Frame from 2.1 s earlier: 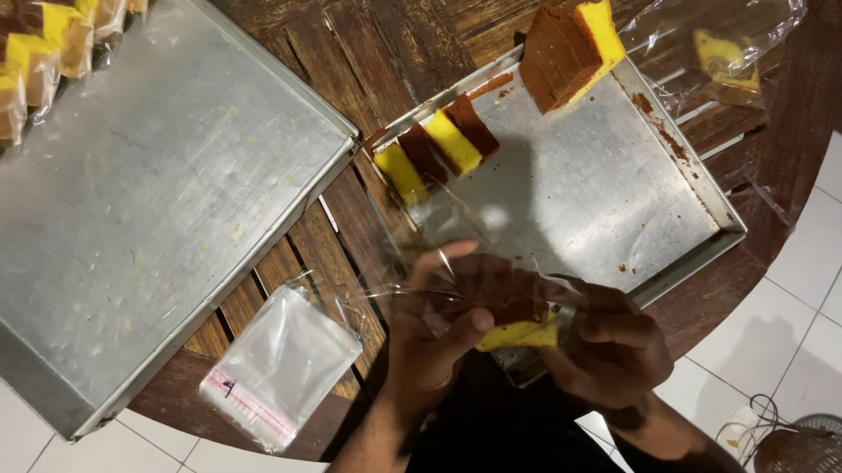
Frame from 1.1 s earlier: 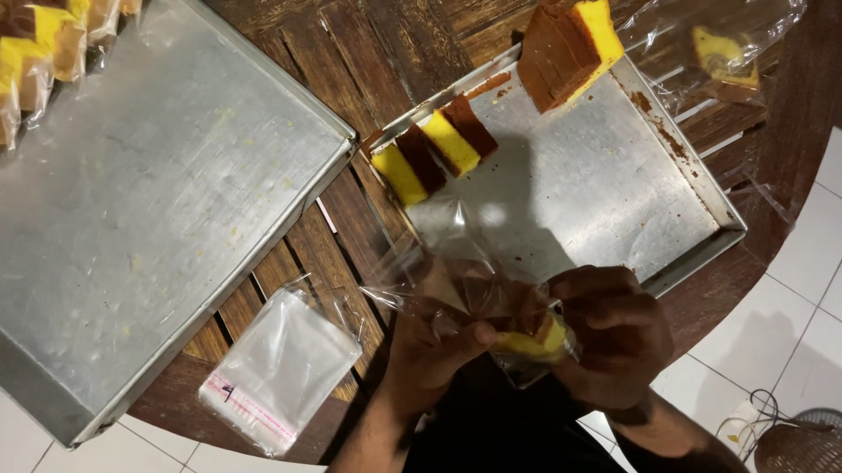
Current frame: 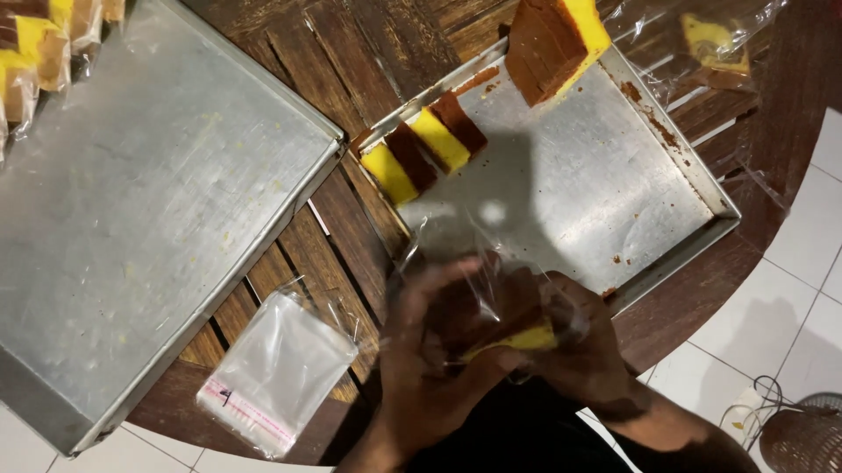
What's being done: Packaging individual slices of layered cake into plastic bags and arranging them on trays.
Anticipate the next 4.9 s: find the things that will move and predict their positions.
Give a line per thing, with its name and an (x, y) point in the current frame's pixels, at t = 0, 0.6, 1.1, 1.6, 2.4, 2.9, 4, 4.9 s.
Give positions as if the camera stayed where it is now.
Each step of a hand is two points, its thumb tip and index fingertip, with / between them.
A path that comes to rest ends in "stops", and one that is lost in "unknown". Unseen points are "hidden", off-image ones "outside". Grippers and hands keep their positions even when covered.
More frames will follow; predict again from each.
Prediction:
yellow and brown cake slice: (500, 322) (504, 309) (498, 312) (499, 311) (503, 305) (486, 309) (519, 276) (502, 272)
clear plastic bag: (476, 292) (469, 279) (461, 282) (465, 285) (474, 287) (471, 286) (503, 263) (499, 261)
left hand: (512, 355)/(474, 269) (500, 323)/(473, 255) (468, 306)/(454, 243) (484, 321)/(455, 246) (498, 317)/(468, 252) (485, 313)/(473, 271) (479, 315)/(466, 256) (503, 294)/(482, 246)
right hand: (511, 361)/(515, 295) (506, 346)/(515, 287) (507, 337)/(516, 289) (506, 332)/(525, 286) (507, 327)/(538, 298) (507, 351)/(537, 263) (532, 289)/(533, 233) (521, 304)/(518, 235)

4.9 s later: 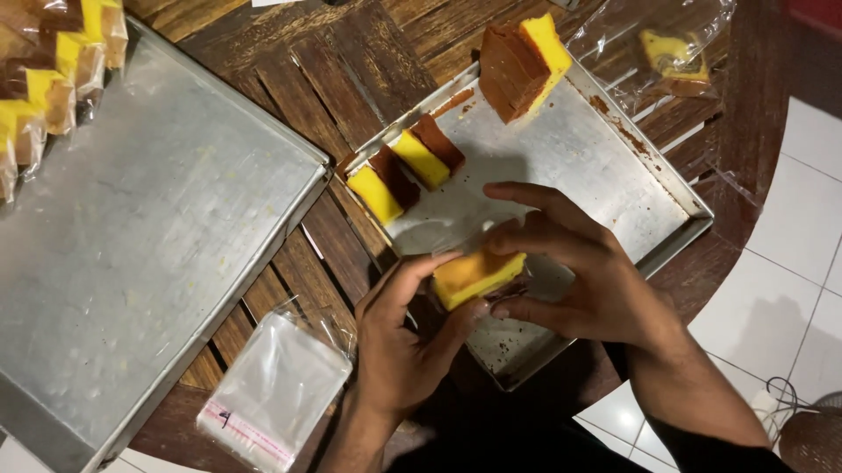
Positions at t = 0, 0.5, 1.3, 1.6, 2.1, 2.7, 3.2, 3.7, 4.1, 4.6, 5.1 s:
yellow and brown cake slice: (478, 279) (482, 281) (481, 299) (476, 293) (490, 271) (487, 276) (493, 248) (485, 260) (444, 249) (452, 256) (468, 261)
clear plastic bag: (474, 268) (477, 263) (477, 276) (474, 273) (487, 258) (478, 253) (491, 226) (485, 231) (429, 215) (435, 226) (468, 248)
left hand: (480, 299)/(458, 255) (472, 291)/(456, 255) (479, 280)/(466, 254) (473, 278)/(458, 253) (472, 292)/(457, 253) (449, 274)/(444, 258) (462, 289)/(445, 250) (469, 299)/(447, 243) (433, 263)/(415, 275) (454, 277)/(438, 235) (460, 284)/(453, 242)
right hand: (497, 307)/(489, 242) (496, 312)/(477, 256) (485, 301)/(461, 286) (497, 302)/(477, 272) (522, 269)/(517, 256) (518, 258)/(518, 185) (514, 212)/(532, 134) (508, 227)/(518, 155) (521, 276)/(505, 257) (515, 259)/(493, 221) (520, 217)/(511, 212)

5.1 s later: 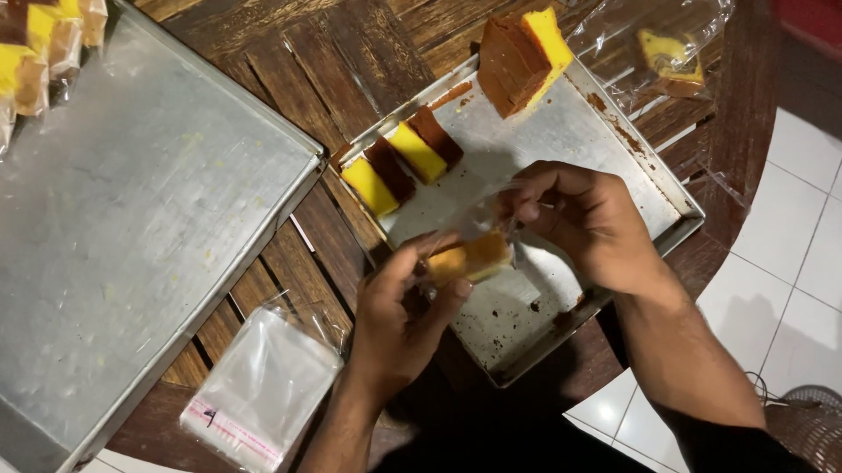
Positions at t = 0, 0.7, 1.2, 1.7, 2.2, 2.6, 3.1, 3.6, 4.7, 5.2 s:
yellow and brown cake slice: (468, 258) (468, 253) (464, 257) (467, 251) (467, 250) (464, 245) (499, 361) (517, 254) (489, 214) (474, 226)
clear plastic bag: (468, 244) (467, 239) (468, 247) (468, 242) (471, 238) (471, 235) (521, 361) (517, 248) (489, 216) (474, 226)
left hand: (461, 281)/(453, 238) (464, 269)/(438, 234) (444, 255)/(430, 247) (439, 259)/(431, 252) (432, 251)/(426, 251) (421, 247)/(419, 241) (500, 296)/(504, 294) (435, 259)/(455, 235) (462, 218)/(451, 214) (464, 228)/(441, 222)
right hand: (521, 214)/(512, 209) (488, 264)/(475, 203) (494, 255)/(485, 181) (509, 246)/(503, 243) (520, 256)/(517, 242) (516, 261)/(519, 242) (537, 309)/(485, 259) (556, 233)/(557, 231) (525, 219)/(521, 202) (518, 220)/(505, 213)

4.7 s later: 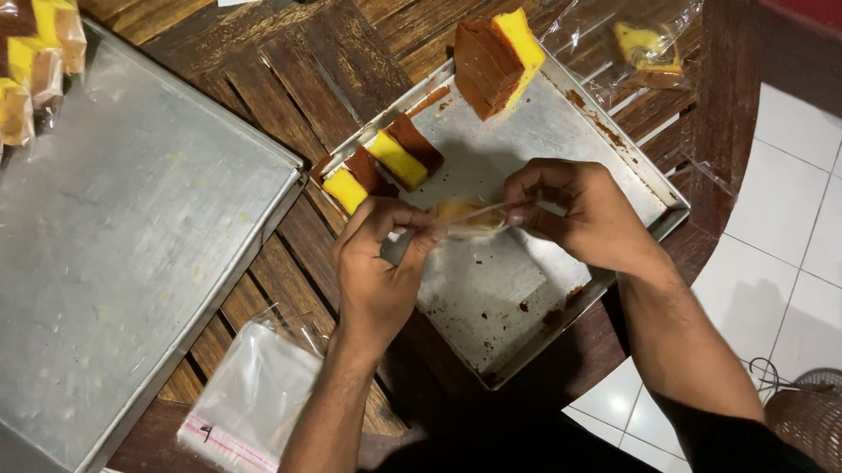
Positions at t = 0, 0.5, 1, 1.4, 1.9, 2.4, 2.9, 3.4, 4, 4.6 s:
yellow and brown cake slice: (467, 217) (455, 229) (446, 234) (441, 236) (442, 242) (446, 235) (454, 232) (453, 224) (457, 258) (469, 273)
clear plastic bag: (467, 219) (455, 229) (447, 230) (443, 232) (442, 238) (449, 233) (459, 229) (454, 224) (447, 260) (461, 268)
left hand: (439, 223)/(429, 220) (442, 233)/(421, 227) (432, 235)/(401, 230) (434, 237)/(405, 228) (422, 242)/(394, 237) (430, 245)/(406, 236) (417, 236)/(406, 202) (400, 217)/(403, 212) (462, 212)/(478, 209) (459, 247)/(469, 242)
right hand: (504, 220)/(500, 203) (500, 221)/(486, 215) (485, 240)/(482, 226) (481, 243)/(479, 221) (484, 235)/(483, 226) (486, 229)/(476, 210) (506, 213)/(487, 209) (514, 219)/(502, 215) (476, 313)/(453, 284) (504, 246)/(499, 237)

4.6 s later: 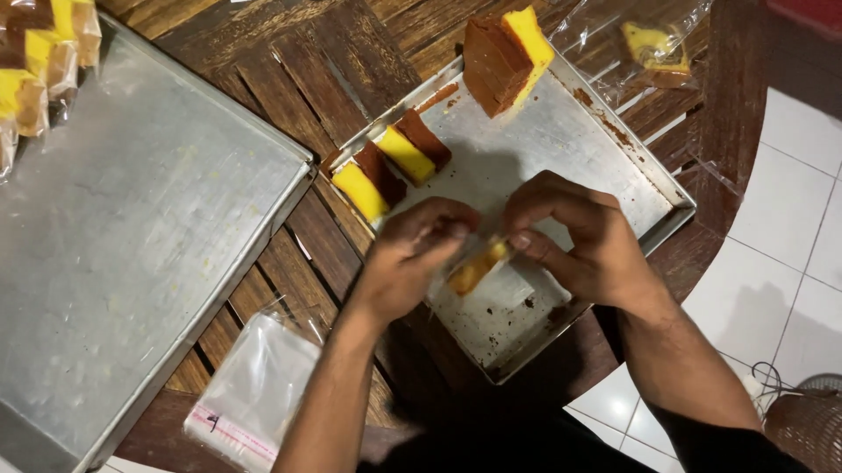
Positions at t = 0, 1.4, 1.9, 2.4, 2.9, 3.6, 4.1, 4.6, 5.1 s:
yellow and brown cake slice: (478, 265) (461, 256) hidden hidden hidden (448, 236) (457, 250) (466, 303) (506, 412)
clear plastic bag: (470, 260) (463, 253) (453, 254) (450, 255) (458, 260) (456, 234) (466, 243) (475, 300) (521, 407)
thin adhesive backing strip: hidden hidden hidden hidden hidden (647, 136) (747, 185) stops
left hand: (467, 240)/(477, 235) (438, 242)/(447, 241) (445, 253)/(456, 249) (439, 256)/(455, 248) (440, 249)/(448, 242) (413, 235)/(427, 224) (416, 238)/(431, 229) (450, 274)/(469, 271) (554, 379)/(561, 386)
right hand: (513, 238)/(507, 230) (481, 252)/(491, 236) (460, 248)/(453, 236) (456, 240)/(453, 219) (489, 215)/(492, 201) (720, 108)/(766, 106) (825, 225)/(841, 209) (791, 201)/outside (571, 413)/(534, 354)

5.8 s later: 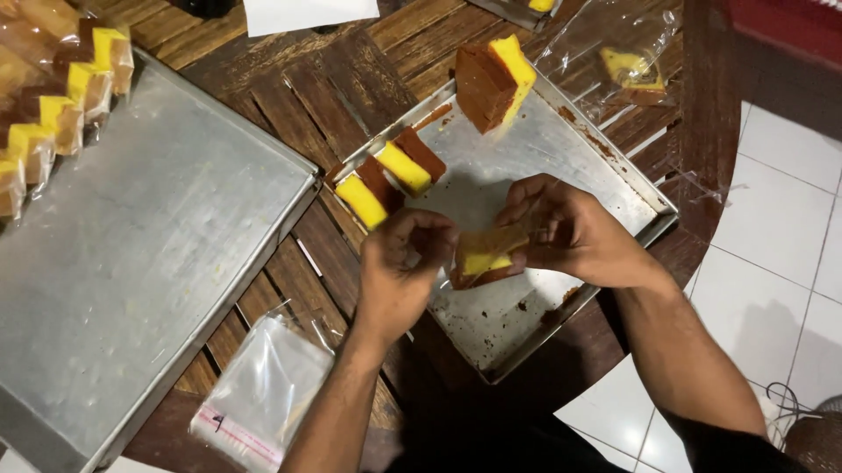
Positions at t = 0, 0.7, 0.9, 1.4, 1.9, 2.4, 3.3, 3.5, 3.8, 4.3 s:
yellow and brown cake slice: (489, 256) (483, 239) (484, 240) (480, 229) (472, 228) (489, 223) (480, 225) (463, 220) (458, 215) (467, 225)
clear plastic bag: (484, 250) (480, 232) (481, 232) (480, 223) (474, 220) (486, 220) (460, 204) (443, 206) (435, 199) (454, 214)
left hand: (454, 236)/(453, 222) (467, 225)/(453, 217) (463, 225)/(455, 221) (440, 212)/(443, 215) (432, 214)/(431, 213) (431, 213)/(431, 206) (450, 235)/(449, 200) (442, 238)/(454, 192) (441, 236)/(447, 178) (464, 229)/(456, 202)
right hand: (503, 265)/(497, 207) (498, 235)/(500, 198) (503, 235)/(504, 197) (510, 219)/(502, 192) (514, 209)/(505, 203) (532, 207)/(525, 206) (512, 243)/(512, 196) (504, 247)/(508, 211) (511, 228)/(508, 220) (492, 254)/(507, 174)

